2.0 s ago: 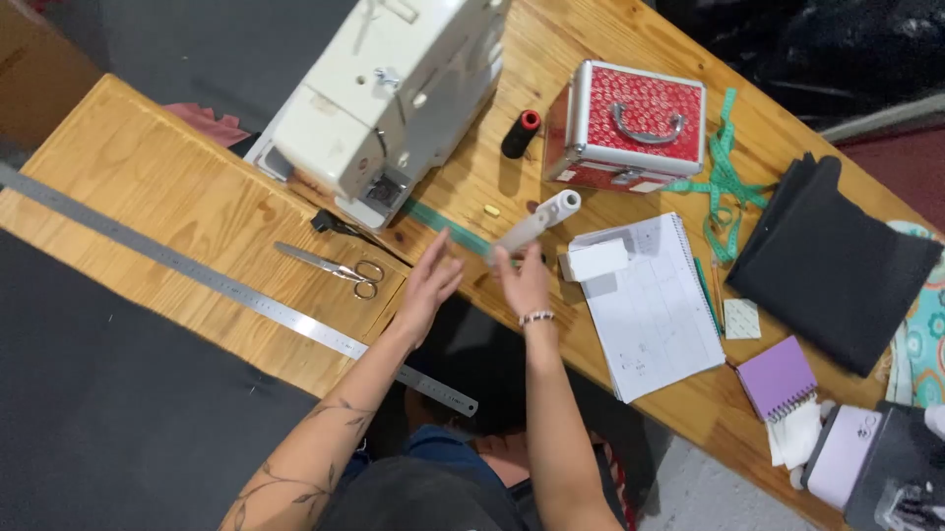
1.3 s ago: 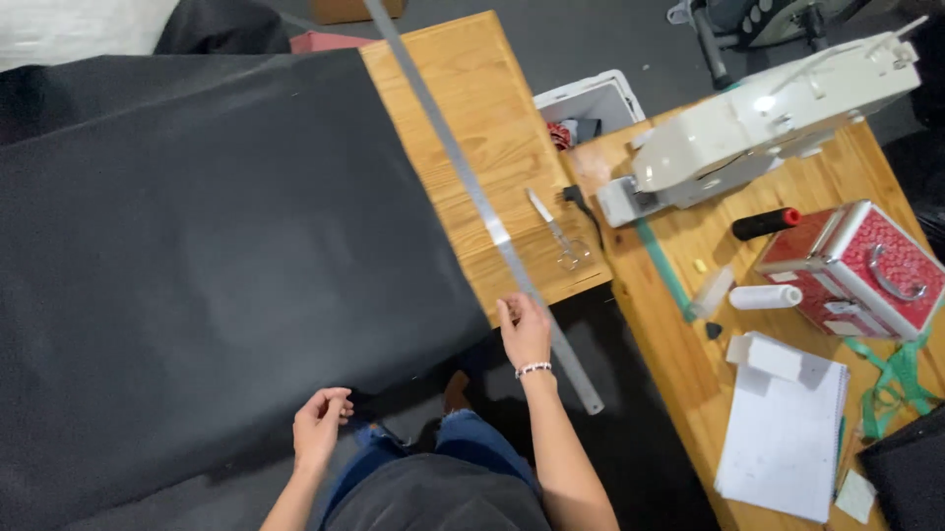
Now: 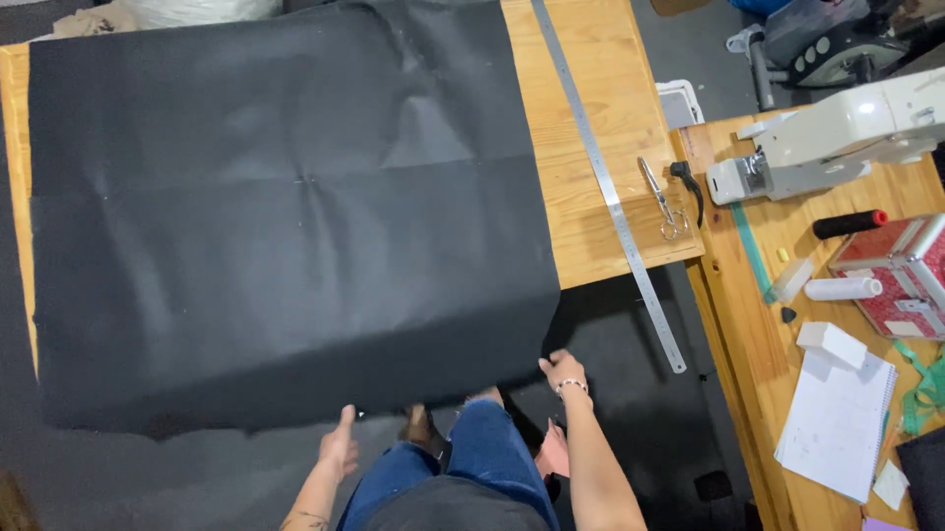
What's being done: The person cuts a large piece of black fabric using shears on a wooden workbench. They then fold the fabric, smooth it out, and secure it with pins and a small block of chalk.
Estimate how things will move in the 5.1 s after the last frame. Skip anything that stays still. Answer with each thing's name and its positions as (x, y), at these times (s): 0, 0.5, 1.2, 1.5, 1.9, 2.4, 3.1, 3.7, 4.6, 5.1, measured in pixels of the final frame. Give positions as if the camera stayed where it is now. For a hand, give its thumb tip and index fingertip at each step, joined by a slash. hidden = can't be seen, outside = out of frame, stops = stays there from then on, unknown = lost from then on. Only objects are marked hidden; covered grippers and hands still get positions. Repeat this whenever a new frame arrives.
large black fabric sheet: (288, 236) (348, 278) stops
metal shears: (661, 202) (661, 202) (655, 199) (616, 146) (582, 129) (572, 147) (562, 150) (550, 153) (535, 151) (534, 153)
left hand: (348, 406)/(354, 439) (470, 277)/(469, 275) (533, 185)/(507, 140) (541, 186)/(507, 146) (534, 184)/(508, 144) (523, 183)/(497, 143) (520, 185)/(495, 147) (516, 183)/(480, 150) (508, 191)/(471, 161) (506, 191)/(469, 161)
right hand: (542, 360)/(551, 357) (640, 256)/(646, 250) (662, 225)/(670, 214) (611, 172)/(630, 162) (594, 150)/(607, 136) (593, 164)/(602, 152) (584, 169)/(598, 155) (576, 173)/(588, 156) (561, 173)/(573, 157) (562, 171)/(571, 157)

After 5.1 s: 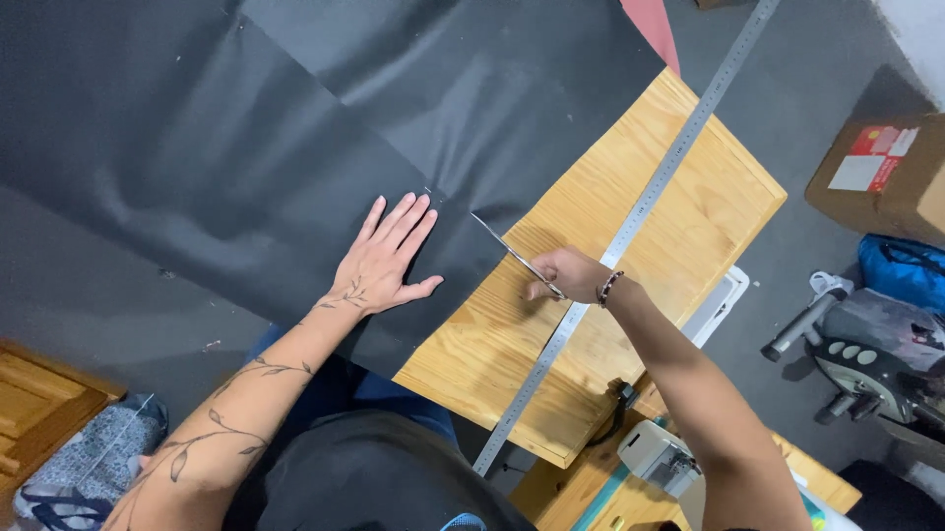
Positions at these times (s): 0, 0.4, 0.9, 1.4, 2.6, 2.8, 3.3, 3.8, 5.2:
large black fabric sheet: (295, 140) (295, 140) (295, 140) (295, 140) (295, 140) (295, 140) (295, 140) (295, 140) (202, 121)
metal shears: (520, 258) (509, 248) (503, 243) (490, 232) (459, 205) (443, 196) (419, 177) (400, 163) (335, 109)
left hand: (441, 278)/(437, 213) (441, 280)/(438, 212) (438, 280)/(436, 213) (371, 218)/(339, 156) (363, 205)/(333, 142) (361, 205)/(331, 141) (359, 205)/(328, 141) (357, 210)/(328, 144) (332, 235)/(314, 157)
right hand: (523, 301)/(547, 296) (511, 294)/(539, 283) (502, 282)/(536, 275) (493, 271)/(523, 266) (465, 253)/(498, 244) (442, 240)/(478, 235) (420, 225)/(462, 217) (397, 209)/(444, 202) (338, 163)/(381, 160)

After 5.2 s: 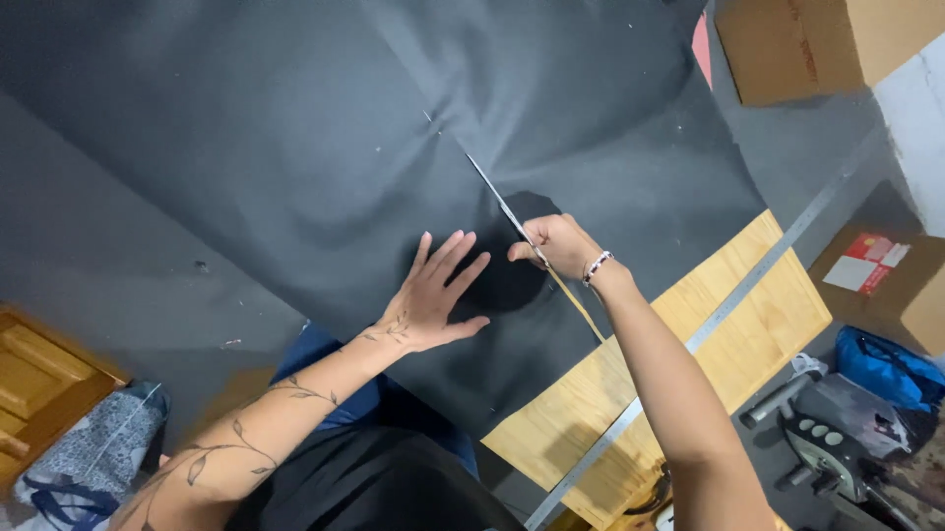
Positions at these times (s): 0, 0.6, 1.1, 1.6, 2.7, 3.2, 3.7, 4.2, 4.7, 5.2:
large black fabric sheet: (340, 170) (334, 174) (321, 175) stops
metal shears: (508, 211) (496, 195) (483, 175) (467, 155) (428, 100) (406, 73) (378, 36) outside outside outside
left hand: (488, 321)/(491, 255) (479, 320)/(485, 254) (451, 222)/(446, 166) (355, 54)/outside (332, 37)/outside outside outside outside outside outside
right hand: (501, 257)/(539, 261) (489, 240)/(523, 247) (474, 221)/(511, 228) (459, 199)/(506, 205) (428, 155)/(465, 155) (412, 129)/(447, 130) (389, 96)/(421, 91) (366, 66)/(397, 64) (335, 26)/(365, 25) outside/(348, 0)

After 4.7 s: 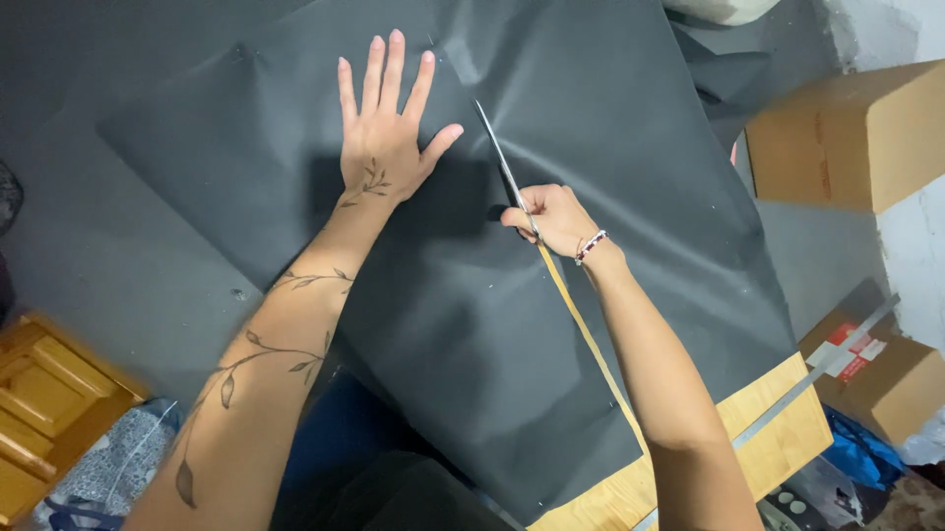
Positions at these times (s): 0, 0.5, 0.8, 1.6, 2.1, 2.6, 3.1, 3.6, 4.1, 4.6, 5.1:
large black fabric sheet: (406, 273) (406, 273) (406, 273) (407, 267) (406, 261) (398, 258) (383, 261) (382, 266) (430, 317) (537, 351) (607, 364)
metal shears: (508, 173) (497, 152) (495, 147) (480, 118) (467, 93) (448, 58) (459, 26) (741, 263) (705, 284) (703, 436) (675, 494)
left hand: (462, 125)/(430, 51) (461, 120)/(421, 45) (452, 103)/(417, 42) outside outside outside outside (480, 227)/(496, 202) (511, 308)/(536, 278) (627, 304)/(639, 285) (733, 278)/(739, 265)
right hand: (508, 222)/(538, 231) (488, 198)/(528, 210) (489, 193)/(524, 209) (463, 158)/(512, 175) (449, 135)/(505, 152) (432, 101)/(485, 127) (427, 71)/(483, 98) (719, 251)/(679, 268) (673, 284)/(658, 298) (679, 444)/(684, 461) (662, 512)/(657, 517)

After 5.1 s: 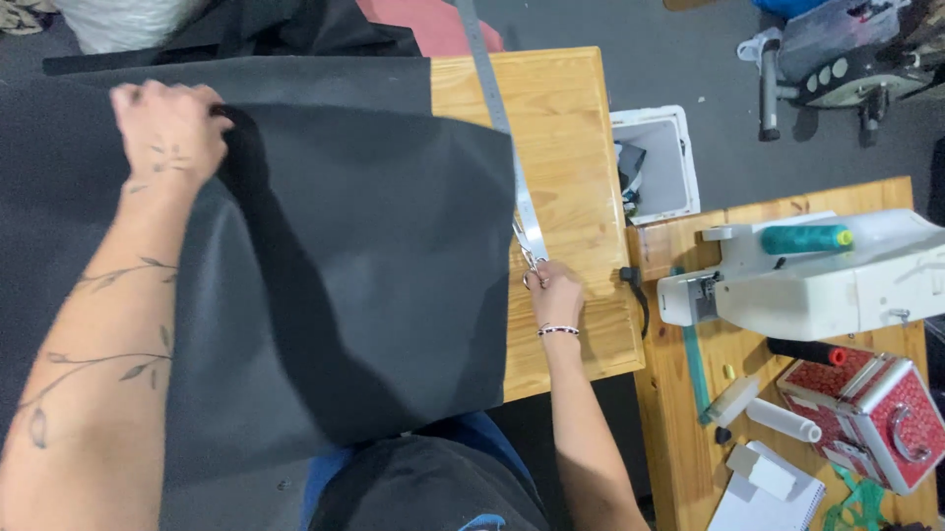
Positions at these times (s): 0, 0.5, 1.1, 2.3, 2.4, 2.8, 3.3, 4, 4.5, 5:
large black fabric sheet: (251, 280) (215, 242) (96, 316) (146, 283) (142, 278) (132, 278) (130, 287) (106, 282) (105, 285) (121, 292)
left hand: (225, 122)/(216, 110) (321, 300)/(300, 273) (306, 499)/(277, 484) (39, 254)/(2, 254) (41, 257)/(18, 255) outside (3, 267)/outside outside outside (9, 269)/outside
right hand: (532, 274)/(534, 282) (494, 297)/(511, 287) (103, 306)/(204, 233) (284, 265)/(305, 266) (281, 266)/(301, 266) (284, 267)/(307, 258) (254, 283)/(295, 266) (258, 279)/(286, 269) (233, 274)/(281, 258) (280, 292)/(307, 302)

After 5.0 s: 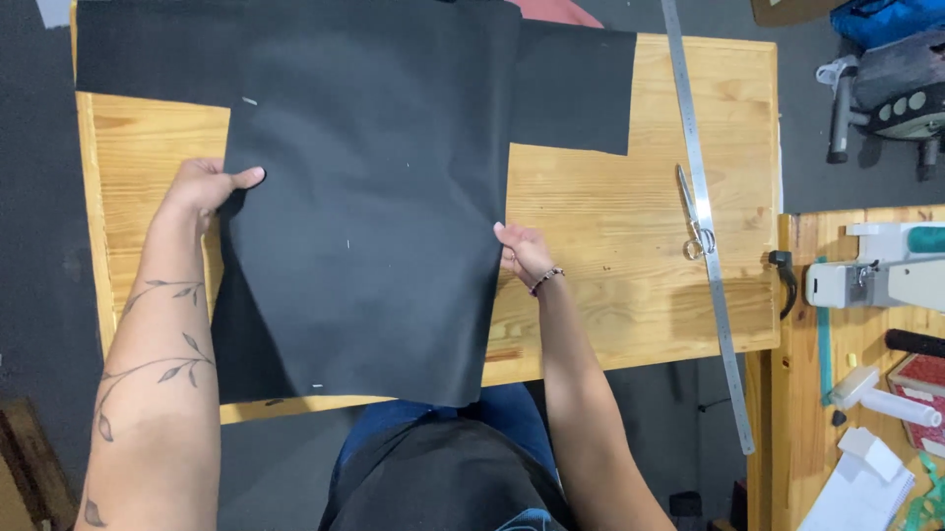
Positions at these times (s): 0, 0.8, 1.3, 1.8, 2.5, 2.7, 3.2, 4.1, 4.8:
large black fabric sheet: (362, 207) (430, 194) (502, 263) (695, 381) outside outside outside hidden hidden
long black fabric strip: (561, 86) (561, 86) (561, 86) (561, 86) (561, 86) (561, 86) (561, 86) (561, 86) (423, 56)
left hand: (265, 173)/(252, 174) (202, 136)/(168, 82) (425, 254)/(392, 181) (646, 336)/(653, 329) outside outside outside (485, 240)/(481, 212) (456, 100)/(443, 104)
right hand: (493, 226)/(518, 237) (628, 227)/(684, 128) (581, 315)/(589, 289) (721, 500)/(728, 481) outside outside outside (635, 321)/(632, 316) (519, 140)/(527, 84)

